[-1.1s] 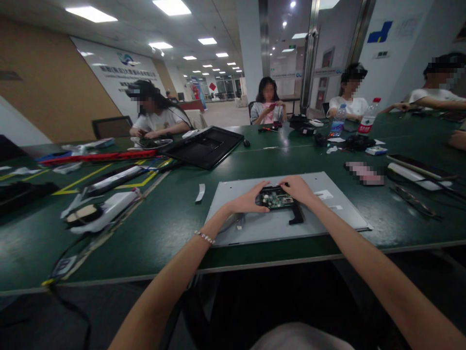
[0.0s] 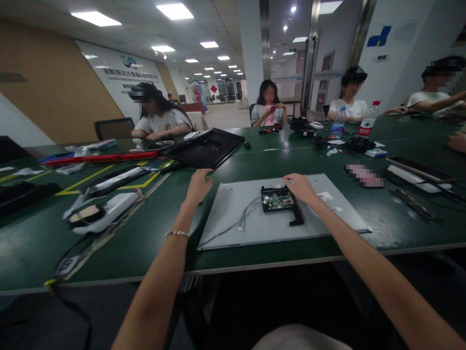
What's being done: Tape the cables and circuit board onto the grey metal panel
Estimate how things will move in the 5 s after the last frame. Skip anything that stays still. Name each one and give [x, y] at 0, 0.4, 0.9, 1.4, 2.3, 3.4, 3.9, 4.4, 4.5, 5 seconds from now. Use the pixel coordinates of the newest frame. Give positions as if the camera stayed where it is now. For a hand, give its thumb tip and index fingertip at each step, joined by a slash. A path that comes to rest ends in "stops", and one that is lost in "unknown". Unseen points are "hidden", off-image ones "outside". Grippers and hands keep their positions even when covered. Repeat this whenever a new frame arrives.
white tape strip: [202, 194] [202, 194] [201, 195] [231, 190] [248, 209] [249, 210] stops
left hand: [212, 178]/[214, 170] [209, 187]/[212, 180] [204, 189]/[208, 189] [225, 184]/[225, 182] [246, 204]/[248, 202] [246, 205]/[250, 205] [252, 210]/[250, 206] [252, 211]/[250, 205] [252, 209]/[249, 206] [247, 208]/[248, 205]
right hand: [286, 180]/[282, 181] [287, 181]/[283, 182] [287, 181]/[283, 181] [283, 182]/[278, 179] [259, 217]/[254, 219] [257, 220]/[252, 223] [256, 219]/[253, 222] [260, 222]/[257, 228] stops

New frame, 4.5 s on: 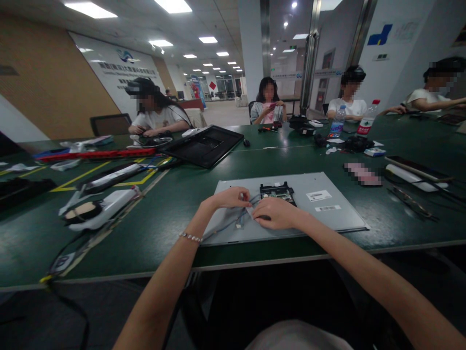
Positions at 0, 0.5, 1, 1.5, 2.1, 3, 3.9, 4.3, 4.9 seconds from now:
grey metal panel: [280, 208] [280, 208] [280, 208] [274, 206] [242, 207] [209, 203] stops
circuit board in black bracket: [277, 194] [277, 194] [277, 194] [277, 194] [277, 194] [277, 194] [202, 187] stops
white tape strip: [250, 210] [249, 209] [205, 176] stops
left hand: [250, 206]/[248, 204] [246, 206]/[247, 203] [262, 215]/[266, 215] [278, 228]/[284, 226] [280, 230]/[286, 232] [272, 226]/[278, 230] [217, 198]/[201, 187] [213, 194]/[197, 185] [166, 197]/[169, 196]
right hand: [259, 221]/[256, 225] [258, 220]/[255, 223] [325, 201]/[316, 192] [328, 223]/[321, 204] [291, 234]/[284, 212] [259, 229]/[246, 209] unknown

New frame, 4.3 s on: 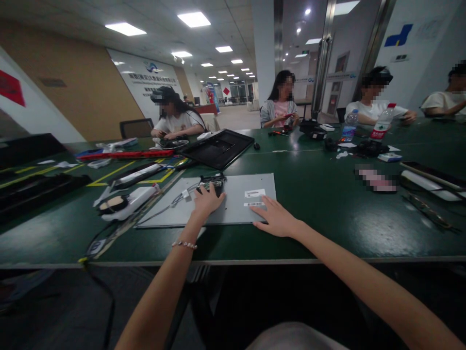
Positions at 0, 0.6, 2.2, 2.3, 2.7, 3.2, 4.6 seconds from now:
grey metal panel: [218, 200] [218, 200] [220, 203] [223, 204] [230, 204] [241, 205] [267, 205]
left hand: [224, 193]/[210, 184] [183, 194]/[184, 193] unknown
right hand: [254, 225]/[252, 207] [255, 226]/[251, 208] [264, 228]/[257, 211] [266, 230]/[260, 212] [276, 231]/[269, 213] [290, 197]/[289, 189] unknown

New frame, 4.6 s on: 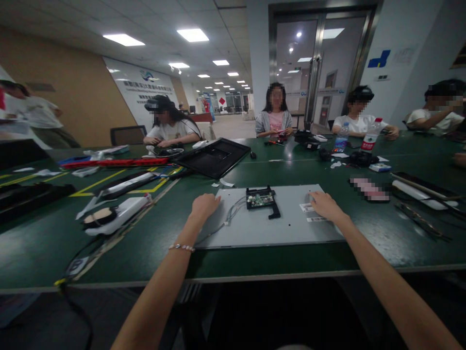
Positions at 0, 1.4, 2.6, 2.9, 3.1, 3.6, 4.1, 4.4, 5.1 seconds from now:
grey metal panel: [266, 215] [279, 216] stops
circuit board in black bracket: [261, 199] [266, 199] [278, 208] stops
left hand: [220, 197]/[213, 203] [258, 209]/[260, 186] [251, 205]/[252, 183] [222, 185]/[221, 182] [221, 185]/[220, 186] [216, 180]/[219, 181] [244, 197]/[246, 197] [247, 208]/[249, 210] [253, 198]/[254, 199]

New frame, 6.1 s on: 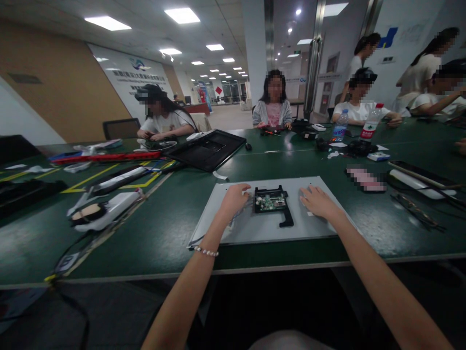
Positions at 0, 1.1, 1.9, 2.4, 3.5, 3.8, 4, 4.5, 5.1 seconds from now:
white tape strip: [220, 176] [220, 176] [220, 176] [214, 173] [245, 170] [262, 173] [268, 181] [275, 179] [273, 185]
left hand: [246, 193]/[251, 188] [251, 195]/[253, 193] [229, 182]/[233, 181] [227, 178]/[227, 179] [241, 169]/[245, 170] [259, 180]/[261, 181] [265, 186]/[267, 186] [256, 184]/[260, 179] [256, 190]/[259, 186]
right hand: [302, 198]/[301, 189] [302, 198]/[302, 190] [302, 198]/[301, 189] [301, 198]/[301, 189] [286, 186]/[284, 171] [267, 184]/[260, 170] [270, 185]/[264, 181] [283, 181]/[277, 181] [276, 190]/[276, 196]

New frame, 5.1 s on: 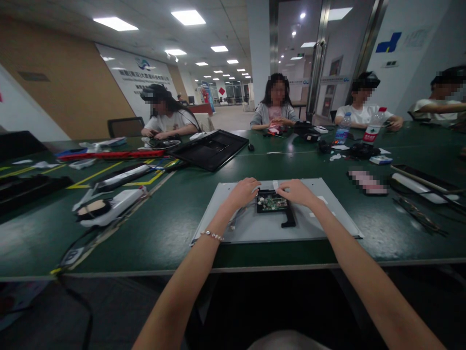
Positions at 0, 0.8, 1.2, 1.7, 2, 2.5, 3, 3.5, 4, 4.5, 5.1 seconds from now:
grey metal panel: [275, 211] [275, 211] [275, 211] [275, 211] [272, 211] [246, 207] [218, 206] [207, 208] stops
circuit board in black bracket: [272, 202] [272, 202] [272, 202] [272, 202] [272, 202] [272, 202] [272, 202] [272, 202] [206, 200] [202, 191] [201, 191]
white tape strip: [275, 185] [275, 185] [275, 185] [219, 187] stops
left hand: [258, 190]/[262, 186] [257, 189]/[260, 185] [255, 188]/[259, 184] [249, 184]/[252, 181] [257, 224]/[261, 217] [258, 235]/[263, 231] [258, 236]/[263, 231] [253, 234]/[258, 232] [217, 218]/[206, 204] [215, 203]/[204, 194] [215, 203]/[203, 194]
right hand: [278, 191]/[278, 196] [279, 192]/[276, 193] [279, 188]/[275, 187] [319, 209]/[313, 199] [329, 226]/[322, 208] [291, 222]/[285, 208] [257, 223]/[254, 208] [249, 224]/[245, 209] [244, 225]/[243, 210] unknown

